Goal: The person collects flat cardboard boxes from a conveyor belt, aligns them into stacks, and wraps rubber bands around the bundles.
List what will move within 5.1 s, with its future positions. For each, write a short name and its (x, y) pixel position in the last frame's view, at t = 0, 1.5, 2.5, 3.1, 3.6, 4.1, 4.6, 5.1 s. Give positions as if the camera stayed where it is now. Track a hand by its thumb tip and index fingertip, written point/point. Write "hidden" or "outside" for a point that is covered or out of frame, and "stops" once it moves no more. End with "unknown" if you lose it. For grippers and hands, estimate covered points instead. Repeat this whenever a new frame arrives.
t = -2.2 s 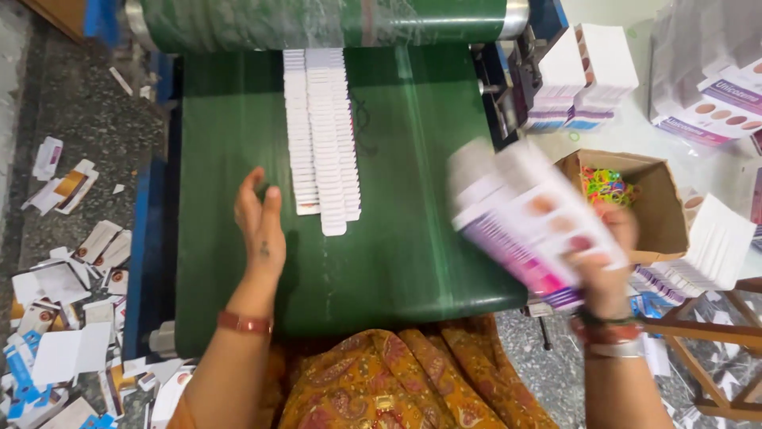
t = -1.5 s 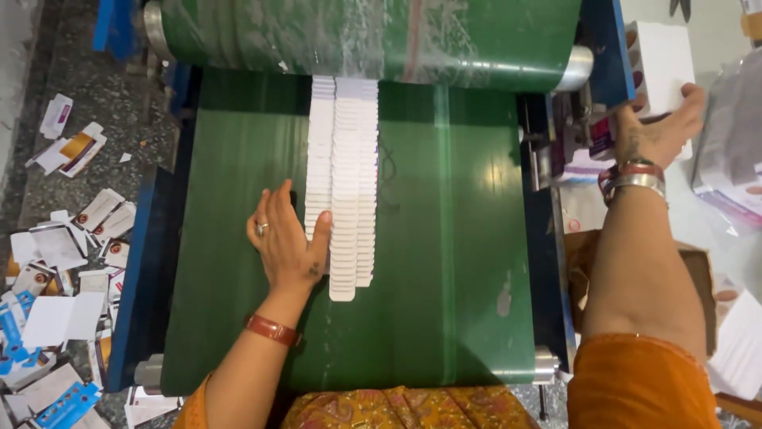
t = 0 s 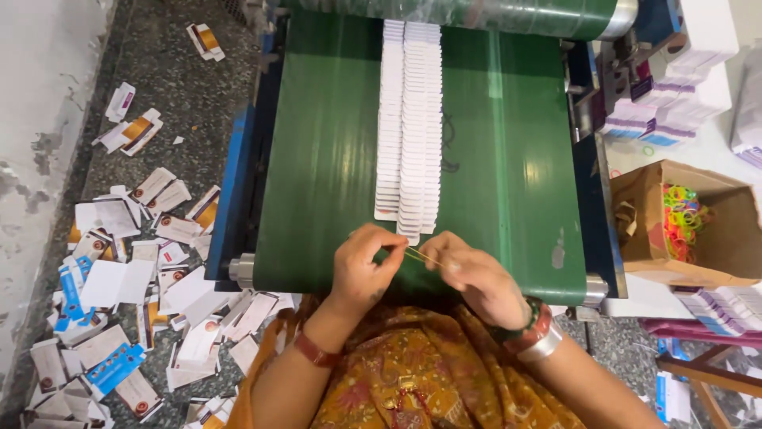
bundle of white and purple flat cartons: (410, 131) (410, 131) (410, 131) (410, 131) (422, 165) (426, 120) (442, 176) (446, 242)
left hand: (405, 244)/(400, 240) (379, 147)/(348, 123) (376, 162)/(351, 133) (364, 186)/(344, 167) (401, 167)/(397, 164) (407, 27)/(419, 50) (429, 126)/(409, 126) (447, 240)/(419, 194)
right hand: (448, 264)/(451, 284) (579, 110)/(582, 111) (655, 131)/(676, 129) (509, 206)/(491, 189) (461, 156)/(425, 166) (456, 25)/(417, 44) (467, 134)/(443, 138) (470, 238)/(445, 223)

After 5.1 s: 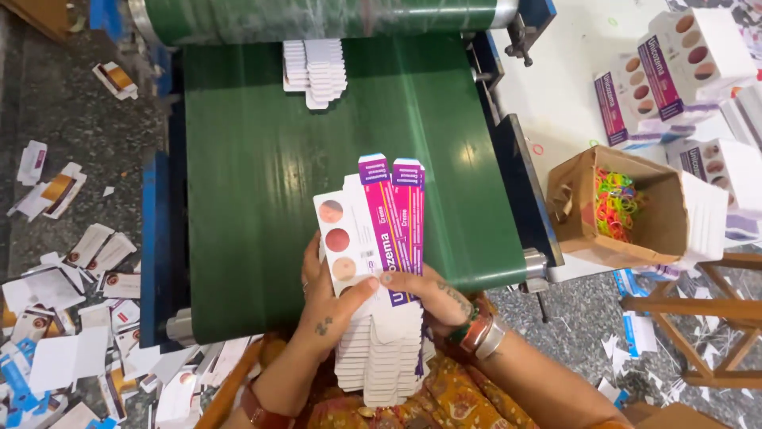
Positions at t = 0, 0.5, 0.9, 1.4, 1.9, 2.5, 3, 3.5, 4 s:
bundle of white and purple flat cartons: (376, 274) (376, 197) (359, 215) (348, 206) (348, 211) (347, 206) (352, 275) (371, 242) (294, 222)
left hand: (372, 276)/(343, 231) (363, 259)/(313, 181) (354, 236)/(364, 154) (344, 228)/(353, 151) (336, 243)/(344, 165) (337, 241)/(322, 179) (340, 323)/(356, 283) (361, 305)/(328, 237) (306, 277)/(291, 223)
right hand: (392, 271)/(373, 254) (384, 227)/(358, 203) (485, 218)/(497, 180) (405, 208)/(426, 141) (555, 194)/(575, 181) (543, 210)/(541, 194) (464, 230)/(454, 235) outside/(369, 324) (442, 296)/(429, 263)

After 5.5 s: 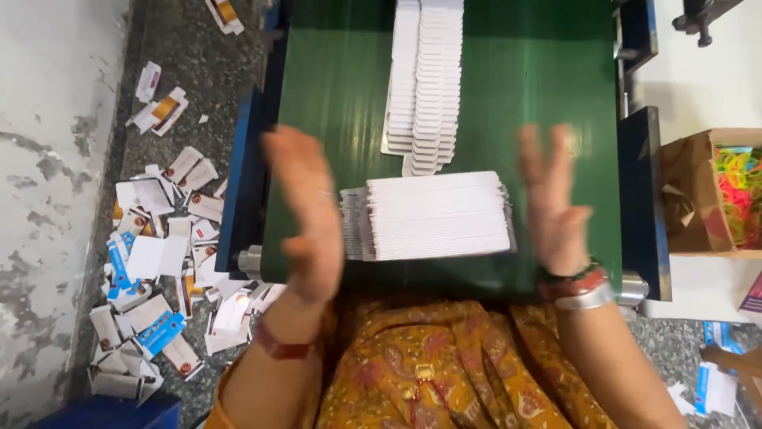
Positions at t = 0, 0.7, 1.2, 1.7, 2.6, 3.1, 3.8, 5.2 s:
bundle of white and purple flat cartons: (429, 217) (451, 244) outside hidden hidden hidden outside outside
bundle of white and purple flat cartons: (425, 83) (425, 83) (425, 83) (425, 83) (425, 83) (425, 83) (425, 83) (414, 70)
left hand: (308, 240)/(295, 140) (377, 219)/(377, 152) (351, 212)/(347, 166) (317, 213)/(301, 184) (351, 212)/(347, 197) (350, 221)/(347, 208) (375, 249)/(371, 248) (407, 78)/(384, 66)
right hand: (565, 210)/(542, 131) (458, 286)/(479, 212) outside unknown

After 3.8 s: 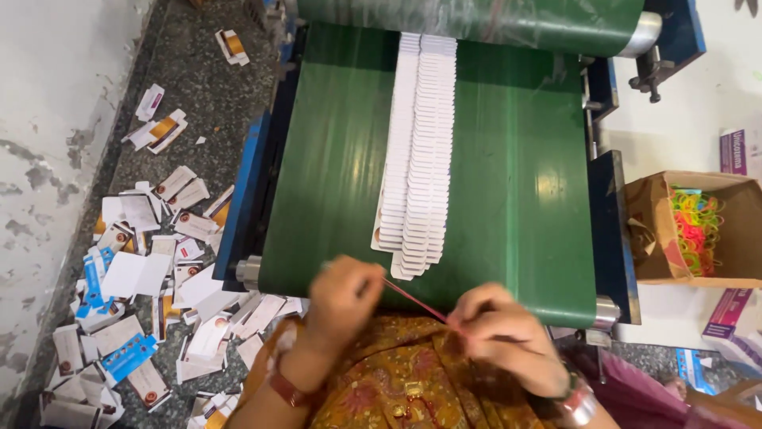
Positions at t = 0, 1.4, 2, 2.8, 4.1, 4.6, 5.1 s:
bundle of white and purple flat cartons: (418, 155) (430, 136) (438, 146) (432, 220) (414, 175) (411, 183) (449, 224)
left hand: (382, 279)/(380, 278) (414, 128)/(392, 116) (421, 65)/(428, 79) (423, 193)/(416, 175) (410, 206)/(430, 116) (405, 201)/(418, 122) (433, 239)/(456, 205)
right hand: (464, 335)/(460, 336) (467, 125)/(427, 127) (446, 63)/(432, 75) (454, 202)/(452, 188) (496, 188)/(517, 136) (424, 195)/(446, 134) (563, 208)/(496, 202)

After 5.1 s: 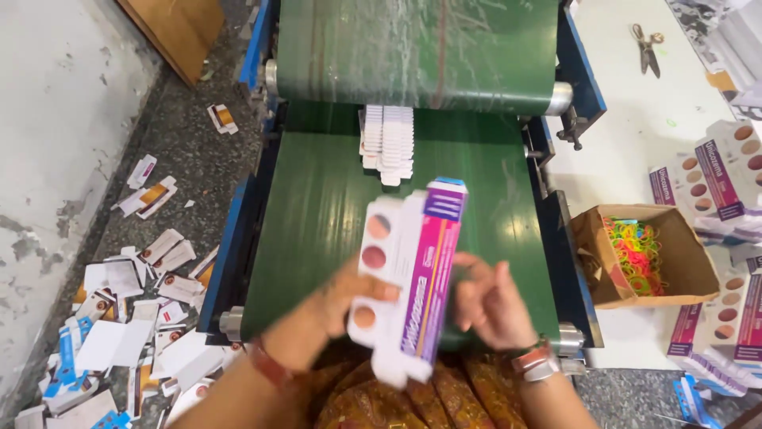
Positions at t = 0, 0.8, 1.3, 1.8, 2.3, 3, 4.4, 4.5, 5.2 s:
bundle of white and purple flat cartons: (407, 280) (395, 259) (327, 235) (393, 271) (398, 267) (742, 176) (633, 163) stops
left hand: (391, 295)/(413, 262) (377, 308)/(342, 244) (304, 263)/(328, 232) (400, 308)/(374, 226) (353, 258)/(348, 209) (477, 273)/(476, 245) (459, 298)/(457, 273) (457, 299)/(452, 266) (389, 289)/(371, 260)
right hand: (506, 260)/(450, 256) outside/(403, 310) (443, 313)/(431, 280) (444, 303)/(464, 230) (422, 312)/(440, 234) (746, 209)/outside (604, 230)/(611, 228) (557, 237)/(558, 234) (405, 306)/(387, 282)

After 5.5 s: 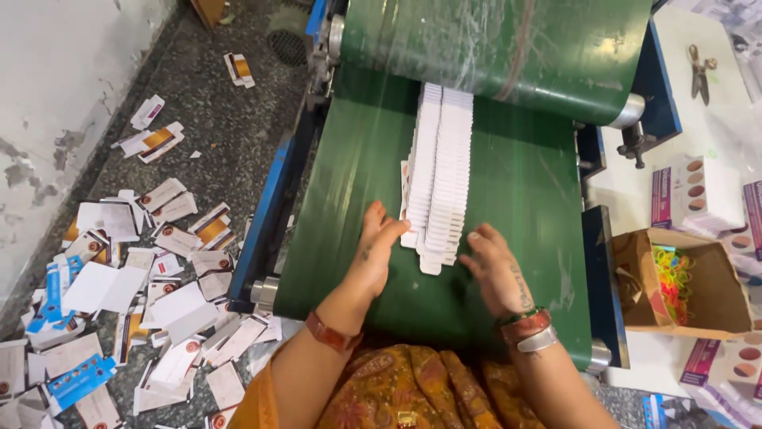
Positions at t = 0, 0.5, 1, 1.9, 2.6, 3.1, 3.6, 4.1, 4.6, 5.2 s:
bundle of white and purple flat cartons: (438, 176) (441, 162) (440, 166) (440, 165) (438, 169) (438, 171) (438, 171) (438, 170) (444, 178) (431, 197)
left hand: (404, 223)/(381, 204) (432, 163)/(415, 140) (429, 165)/(412, 138) (434, 174)/(412, 145) (427, 182)/(408, 155) (425, 189)/(407, 160) (424, 191)/(407, 164) (423, 147)/(412, 147) (431, 95)/(433, 114) (427, 137)/(412, 146)
right hand: (478, 235)/(479, 223) (461, 159)/(453, 157) (461, 168)/(461, 159) (466, 169)/(459, 162) (464, 181)/(458, 172) (462, 189)/(457, 178) (460, 191)/(457, 179) (477, 143)/(443, 142) (470, 99)/(449, 106) (456, 138)/(440, 146)

